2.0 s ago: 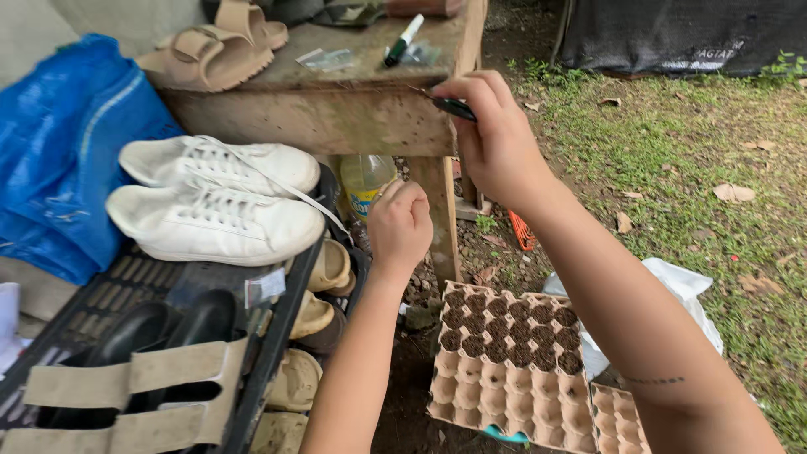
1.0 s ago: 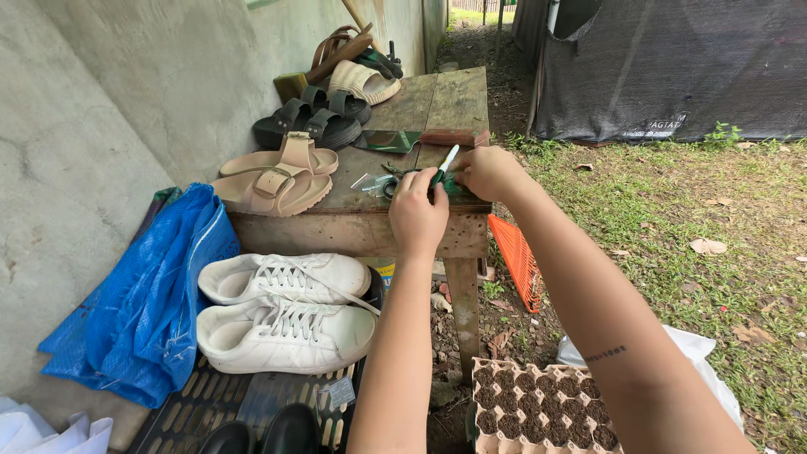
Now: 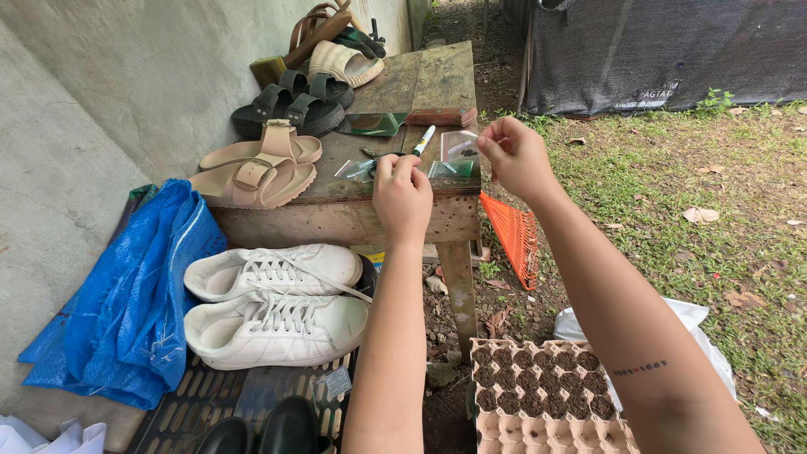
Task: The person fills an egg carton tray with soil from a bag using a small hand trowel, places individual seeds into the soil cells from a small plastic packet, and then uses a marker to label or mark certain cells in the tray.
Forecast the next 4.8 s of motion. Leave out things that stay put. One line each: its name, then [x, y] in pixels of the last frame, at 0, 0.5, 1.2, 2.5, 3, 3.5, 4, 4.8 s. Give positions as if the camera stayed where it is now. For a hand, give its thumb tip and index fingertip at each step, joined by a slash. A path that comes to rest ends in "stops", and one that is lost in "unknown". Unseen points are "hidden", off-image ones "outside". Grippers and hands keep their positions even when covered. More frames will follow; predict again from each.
small clear plastic seed packet: [459, 145] [512, 303] [569, 399] stops
hand trowel with wooden handle: hidden hidden [644, 368] [624, 360] [669, 370] [725, 410] [695, 442] [696, 443]
left hand: [415, 170]/[417, 163] [439, 227]/[428, 211] [558, 393]/[560, 391] [613, 379]/[603, 351] [599, 379]/[587, 341] [601, 385]/[601, 353] outside/[638, 441] outside/[592, 445]
right hand: [480, 141]/[484, 143] [537, 295]/[535, 292] [644, 380]/[641, 373] [652, 370]/[654, 366] [721, 390]/[723, 385] outside [767, 425]/[765, 421] [768, 425]/[766, 418]

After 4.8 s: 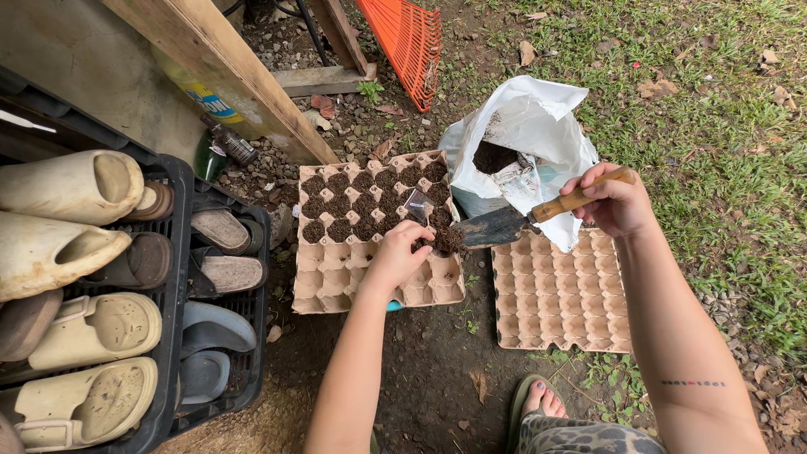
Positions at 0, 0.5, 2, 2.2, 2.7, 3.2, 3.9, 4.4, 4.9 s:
hand trowel with wooden handle: [527, 219] [525, 217] [510, 215] [498, 218] [532, 181] [517, 158] [523, 169] [528, 167] [509, 167]
left hand: [430, 248]/[431, 236] [458, 253]/[463, 236] [429, 248]/[439, 238] [437, 249]/[445, 234] [428, 239]/[434, 231] [461, 213]/[465, 206] [443, 209]/[447, 207] [436, 221]/[441, 216] [431, 223]/[433, 221]
right hand: [592, 190]/[591, 184] [585, 185]/[583, 178] [546, 184]/[545, 178] [508, 191]/[515, 184] [576, 137]/[581, 135] [514, 156]/[519, 153] [555, 182]/[563, 174] [538, 184]/[541, 178] [515, 167]/[518, 162]

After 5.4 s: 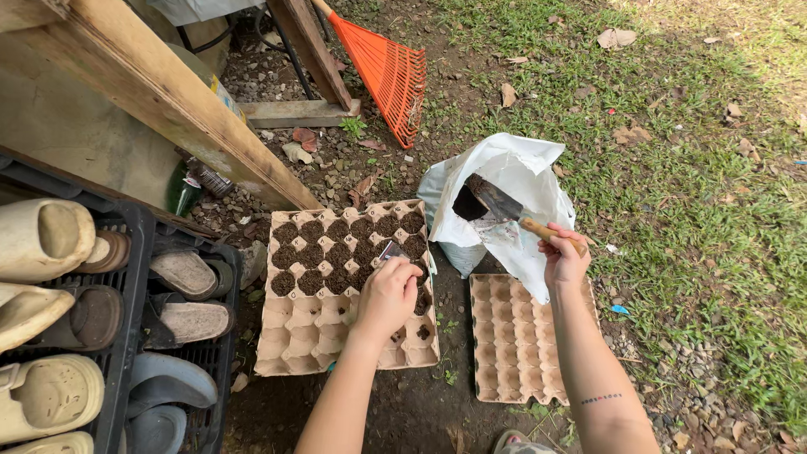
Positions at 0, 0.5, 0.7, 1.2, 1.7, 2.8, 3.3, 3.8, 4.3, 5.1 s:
hand trowel with wooden handle: [521, 219] [561, 257] [527, 274] [460, 291] [459, 285] [384, 290] [541, 219] [489, 208] [516, 219] [492, 250]
left hand: [412, 278]/[416, 274] [376, 291]/[381, 273] [362, 301]/[367, 269] [378, 321]/[384, 295] [367, 303]/[372, 284] [350, 302]/[349, 296] [441, 269]/[449, 252] [457, 240]/[456, 208] [449, 238]/[438, 194] [325, 285]/[328, 230]
right hand: [555, 239]/[563, 234] [637, 277]/[641, 272] [609, 280]/[609, 275] [522, 274]/[520, 266] [523, 271]/[519, 259] [405, 278]/[398, 268] [570, 201]/[570, 197] [485, 214]/[484, 208] [549, 240]/[555, 231] [579, 254]/[573, 245]

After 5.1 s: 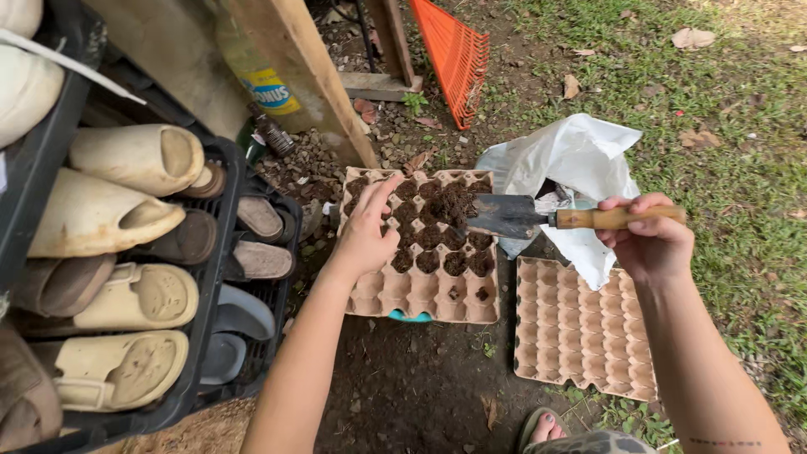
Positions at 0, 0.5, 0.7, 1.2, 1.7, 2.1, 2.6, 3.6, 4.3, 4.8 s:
hand trowel with wooden handle: [550, 218] [452, 234] [446, 237] [447, 238] [453, 239] [457, 238] [462, 238] [464, 237] [405, 236] [404, 245]
left hand: [387, 233]/[397, 179] [364, 271]/[363, 220] [368, 267]/[374, 237] [357, 258]/[359, 244] [389, 271]/[391, 250] [381, 262]/[381, 251] [387, 259]/[388, 247] [369, 248]/[372, 233] [365, 255]/[364, 244] [358, 259]/[361, 234]
right hand: [643, 225]/[638, 215] [520, 229]/[512, 214] [509, 231]/[504, 218] [511, 233]/[505, 220] [514, 235]/[509, 222] [518, 235]/[512, 223] [524, 235]/[518, 223] [523, 237]/[520, 224] [446, 226]/[437, 218] [432, 237]/[419, 229]

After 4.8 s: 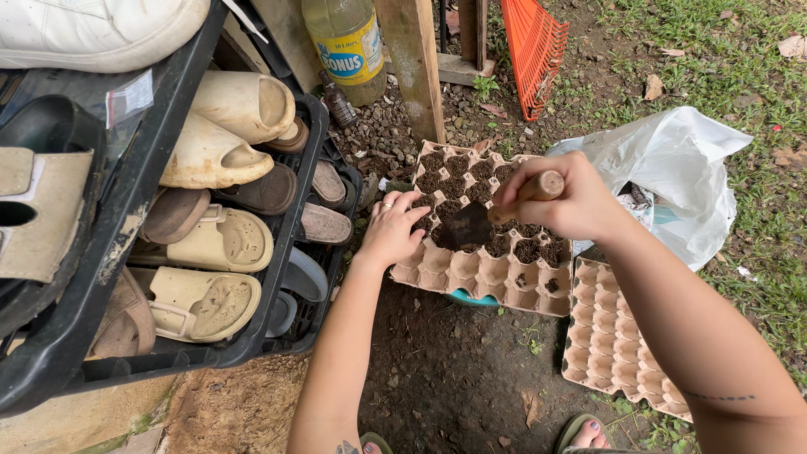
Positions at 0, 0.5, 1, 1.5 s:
hand trowel with wooden handle: [493, 216] [496, 205] [533, 207] [681, 202]
left hand: [421, 233]/[427, 209] [411, 231]/[409, 227] [443, 236]/[452, 220] [459, 228]/[471, 215]
right hand: [524, 211]/[512, 202] [515, 206]/[503, 198] [559, 211]/[545, 205] [736, 202]/[733, 198]

